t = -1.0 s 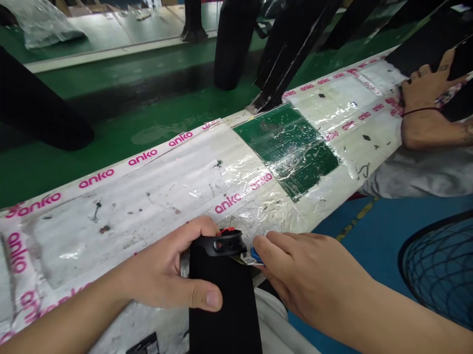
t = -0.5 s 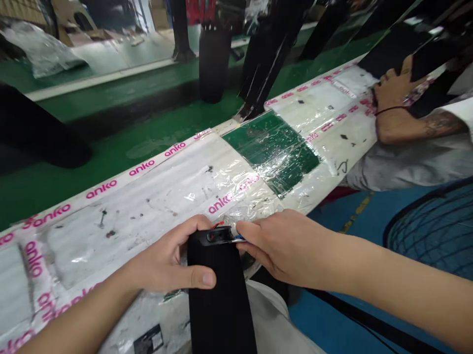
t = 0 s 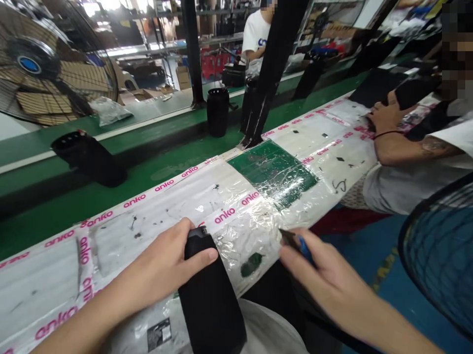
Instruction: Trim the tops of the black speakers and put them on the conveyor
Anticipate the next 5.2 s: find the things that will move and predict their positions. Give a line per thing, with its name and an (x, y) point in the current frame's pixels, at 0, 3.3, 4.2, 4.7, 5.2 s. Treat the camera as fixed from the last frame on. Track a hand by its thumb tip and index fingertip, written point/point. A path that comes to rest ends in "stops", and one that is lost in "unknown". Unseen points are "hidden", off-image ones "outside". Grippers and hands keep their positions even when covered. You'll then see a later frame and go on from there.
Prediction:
blue utility knife: (299, 246) (262, 264) hidden hidden hidden
black cylindrical speaker: (211, 295) (146, 166) stops
black cylindrical speaker: (92, 159) (206, 286) (221, 283) stops
left hand: (217, 251)/(196, 248) (227, 258)/(216, 229) (226, 273)/(219, 246) (224, 273)/(220, 246) (225, 274)/(223, 242)
right hand: (278, 244)/(278, 257) (260, 268)/(251, 254) unknown

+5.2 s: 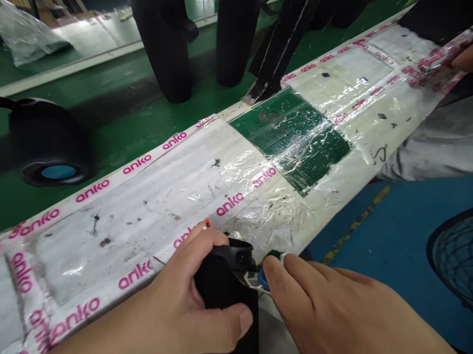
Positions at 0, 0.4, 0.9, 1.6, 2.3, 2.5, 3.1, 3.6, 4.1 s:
blue utility knife: hidden (268, 278) (272, 283) (268, 282) (267, 279) (263, 272) (262, 265) (299, 305) (281, 314)
black cylindrical speaker: (228, 295) (229, 300) (224, 310) (227, 300) (227, 298) (226, 298) (229, 325) (197, 332) (213, 344)
left hand: (241, 313)/(233, 260) (248, 307)/(240, 261) (244, 304)/(237, 262) (241, 308)/(237, 268) (240, 307)/(237, 259) (238, 310)/(237, 255) (245, 302)/(242, 260) (198, 308)/(212, 251) outside/(239, 271)

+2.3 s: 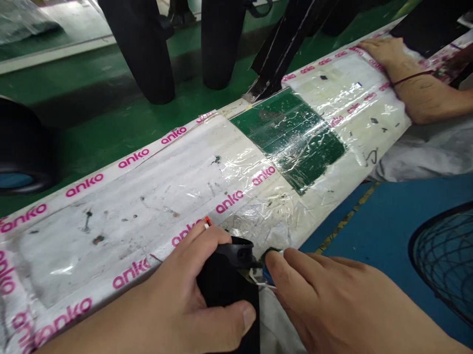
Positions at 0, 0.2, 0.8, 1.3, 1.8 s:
blue utility knife: (267, 275) (263, 269) (262, 262) (297, 300) (281, 309)
black cylindrical speaker: (229, 295) (227, 295) (231, 322) (199, 330) (217, 342)
left hand: (242, 304)/(239, 256) (239, 307)/(239, 252) (247, 298)/(243, 257) (199, 306)/(214, 248) (242, 352)/(242, 268)
right hand: (309, 300)/(266, 274) (292, 286)/(267, 280) (285, 277)/(271, 277) (292, 296)/(282, 307) (294, 307)/(268, 291)

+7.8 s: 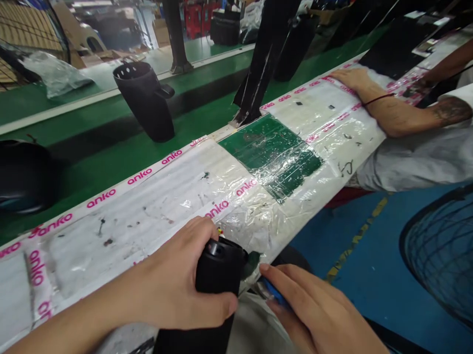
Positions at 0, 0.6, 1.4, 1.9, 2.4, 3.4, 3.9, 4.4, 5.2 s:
blue utility knife: hidden (242, 280) (244, 282) (253, 289) (246, 279) (233, 261) (232, 251) (281, 298) (264, 287)
black cylindrical speaker: (207, 300) (210, 284) (214, 285) (221, 293) (202, 290) (206, 274) (209, 288) (220, 289) (214, 302)
left hand: (225, 292)/(212, 258) (209, 293)/(208, 260) (214, 295)/(214, 265) (225, 294)/(219, 271) (217, 267)/(202, 246) (213, 273)/(202, 252) (219, 267)/(206, 254) (217, 277)/(206, 207) (219, 307)/(210, 255)

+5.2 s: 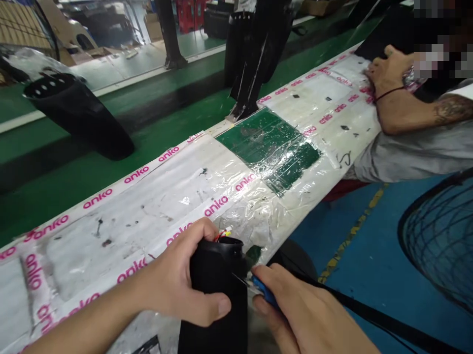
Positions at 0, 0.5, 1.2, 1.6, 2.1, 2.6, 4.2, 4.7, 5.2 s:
blue utility knife: (265, 280) (256, 274) (256, 270) (256, 267) (260, 253) (291, 267) hidden hidden hidden
black cylindrical speaker: (216, 298) (217, 292) (219, 291) (219, 288) (224, 301) (245, 293) (109, 130) stops
black cylindrical speaker: (81, 116) (81, 116) (81, 116) (81, 116) (81, 116) (81, 116) (2, 140) (79, 205) (207, 309)
left hand: (222, 302)/(210, 251) (216, 298)/(217, 245) (222, 304)/(219, 245) (229, 303)/(217, 252) (239, 289)/(224, 252) (241, 288)/(225, 220) outside (54, 187)/(18, 153) (216, 295)/(212, 222)

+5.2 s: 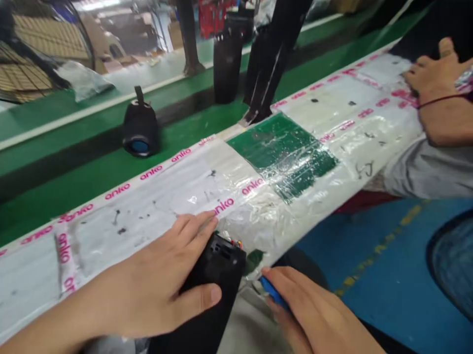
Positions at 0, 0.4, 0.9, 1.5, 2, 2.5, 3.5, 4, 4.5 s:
blue utility knife: hidden (258, 291) (258, 294) (258, 298) (260, 280) (258, 289) (282, 294) (283, 292) (248, 284)
black cylindrical speaker: (203, 298) (195, 290) (195, 280) (194, 285) (196, 307) (202, 296) (214, 291) (210, 292) (194, 287)
left hand: (214, 289)/(216, 222) (209, 288)/(239, 230) (211, 289)/(237, 227) (213, 289)/(240, 237) (224, 287)/(240, 239) (224, 284)/(234, 239) (242, 311)/(230, 231) (240, 306)/(215, 266) (215, 295)/(198, 266)

